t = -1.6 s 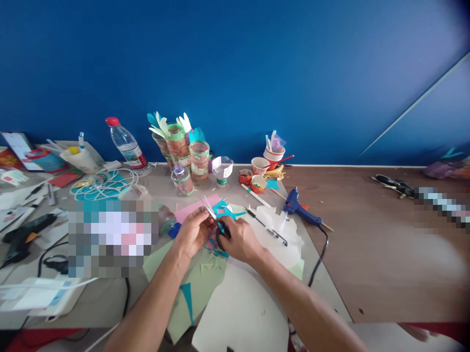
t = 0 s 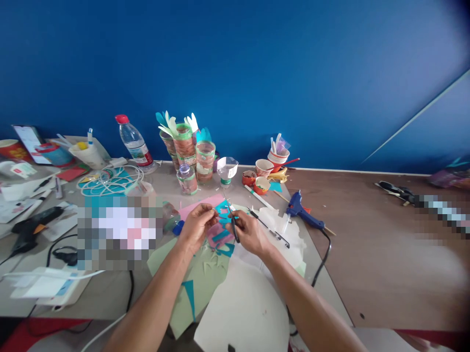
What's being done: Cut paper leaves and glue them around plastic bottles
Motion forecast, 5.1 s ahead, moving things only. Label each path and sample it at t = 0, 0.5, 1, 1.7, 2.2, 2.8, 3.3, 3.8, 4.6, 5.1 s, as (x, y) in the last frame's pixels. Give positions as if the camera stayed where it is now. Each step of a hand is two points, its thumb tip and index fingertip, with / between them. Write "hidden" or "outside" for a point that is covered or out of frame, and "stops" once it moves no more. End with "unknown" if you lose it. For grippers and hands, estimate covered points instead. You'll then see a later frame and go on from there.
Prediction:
black-handled scissors: (233, 221) (224, 225) (225, 226) (225, 227) (225, 229) (224, 228) (224, 228) (227, 229) (243, 216) (243, 213)
left hand: (218, 211)/(212, 210) (216, 210)/(209, 203) (215, 210)/(208, 203) (214, 214)/(208, 203) (213, 215)/(208, 203) (212, 217)/(210, 204) (213, 218)/(212, 205) (215, 215)/(211, 204) (220, 214)/(219, 212) (222, 214)/(218, 213)
right hand: (229, 226)/(229, 221) (226, 235)/(222, 227) (224, 234)/(222, 229) (223, 236)/(224, 234) (220, 237)/(224, 235) (220, 237)/(223, 236) (221, 238)/(224, 239) (223, 232)/(224, 234) (245, 221)/(249, 207) (241, 217)/(240, 218)

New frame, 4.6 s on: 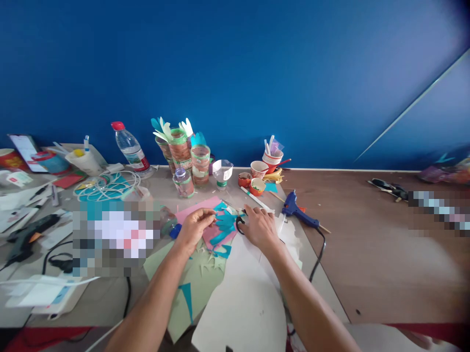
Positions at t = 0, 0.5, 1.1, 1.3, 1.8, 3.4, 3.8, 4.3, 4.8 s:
small pale paper piece: (214, 212) (216, 214) (222, 221) (223, 221) (233, 214) (248, 206) (247, 207) (245, 207) (236, 211)
cut plastic bottle with purple cap: (184, 183) (184, 183) (184, 183) (184, 183) (184, 183) (201, 189) stops
left hand: (216, 217)/(215, 214) (218, 216)/(214, 215) (225, 223)/(221, 224) (225, 223)/(221, 224) (209, 207)/(206, 205) (208, 194)/(197, 186) (211, 195)/(197, 183) (198, 197)/(181, 178) (155, 222)/(150, 214)
right hand: (241, 223)/(245, 209) (237, 218)/(236, 219) (227, 224)/(225, 228) (227, 223)/(227, 229) (234, 216)/(234, 221) (252, 206)/(252, 210) (249, 206)/(249, 211) (247, 207)/(246, 212) (241, 211)/(242, 215)

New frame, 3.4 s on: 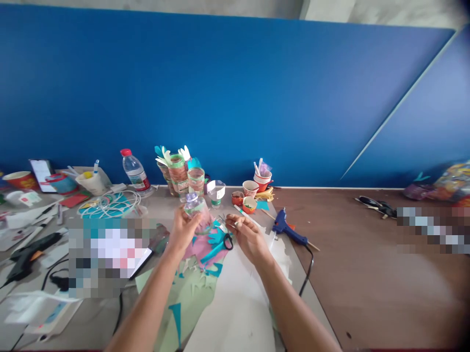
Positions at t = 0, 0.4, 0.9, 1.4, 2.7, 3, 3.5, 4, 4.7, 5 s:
small pale paper piece: (235, 223) (235, 224) (233, 224) (226, 228) (224, 228) (224, 227) (228, 227) (228, 225) hidden hidden
cut bottle top with blue cap: (159, 238) (159, 238) (159, 238) (158, 242) (171, 217) stops
left hand: (200, 212)/(192, 205) (205, 213)/(193, 202) (192, 215)/(177, 198) (152, 239)/(147, 232) (167, 223)/(170, 220) (166, 221)/(170, 216) (198, 230)/(201, 220) (208, 221)/(209, 224) (205, 225)/(207, 227) (205, 226)/(208, 227)
right hand: (238, 223)/(239, 227) (236, 223)/(237, 228) (234, 224)/(235, 229) (229, 228)/(231, 232) (228, 228)/(231, 235) (229, 228)/(231, 235) (231, 227)/(231, 232) (233, 224)/(235, 230) (213, 247)/(209, 250) (210, 248)/(207, 252)

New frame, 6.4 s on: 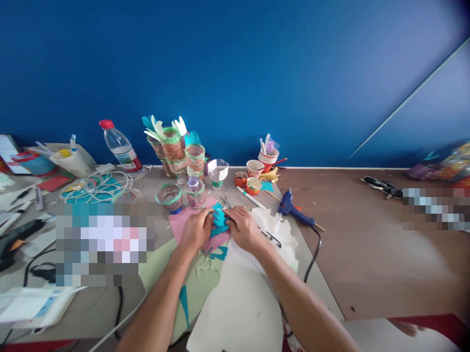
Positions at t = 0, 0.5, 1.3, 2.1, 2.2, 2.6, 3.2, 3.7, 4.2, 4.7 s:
teal paper strip: (219, 231) (228, 250) stops
left hand: (210, 215)/(215, 212) (213, 216)/(215, 214) (211, 213)/(210, 201) (203, 212)/(211, 208) (202, 212)/(209, 207) (207, 213)/(211, 207) (211, 214)/(215, 210) stops
right hand: (229, 220)/(221, 213) (231, 217)/(224, 215) (238, 220)/(241, 211) (235, 218)/(234, 211) (234, 218)/(233, 211) (230, 219)/(227, 210) (227, 220)/(220, 217) (235, 211)/(226, 205) (229, 217)/(222, 211) (226, 222)/(219, 214)

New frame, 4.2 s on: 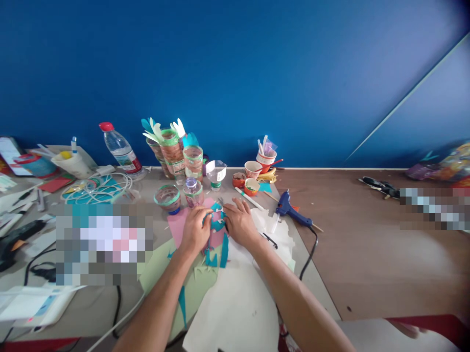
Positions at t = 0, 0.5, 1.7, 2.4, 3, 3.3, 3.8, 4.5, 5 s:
jagged teal paper scrap: (217, 213) (217, 213) (218, 206) (225, 210) (231, 201) stops
right hand: (227, 217)/(220, 212) (224, 222)/(218, 215) (217, 229)/(204, 220) (236, 208)/(234, 204) (251, 204)/(248, 196) (232, 218)/(227, 220) (230, 223)/(233, 221) (233, 222)/(235, 218) (233, 211)/(232, 209)

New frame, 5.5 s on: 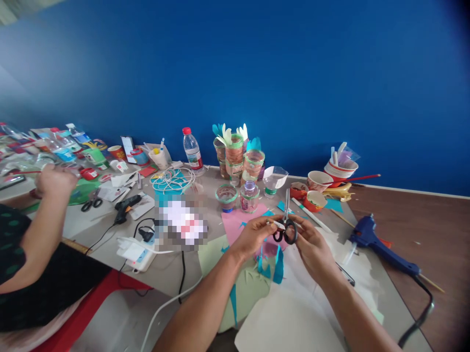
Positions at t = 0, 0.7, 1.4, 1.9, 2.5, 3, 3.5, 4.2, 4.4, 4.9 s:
black-handled scissors: (286, 221) (300, 217) (297, 220) (295, 224) (295, 232) (281, 225) (277, 227) stops
small pale paper piece: (278, 225) (276, 221) (281, 227) (282, 228) (265, 215) (266, 212) (270, 216) stops
left hand: (279, 225)/(284, 229) (278, 222)/(281, 227) (281, 227)/(281, 234) (286, 231)/(281, 232) (269, 215)/(265, 220) (266, 212)/(262, 215) (271, 214)/(267, 219) stops
right hand: (287, 226)/(287, 217) (301, 225)/(293, 213) (288, 230)/(293, 216) (289, 230)/(290, 219) (289, 232)/(288, 220) (280, 240)/(276, 224) (274, 241)/(272, 223) (273, 240)/(270, 224) stops

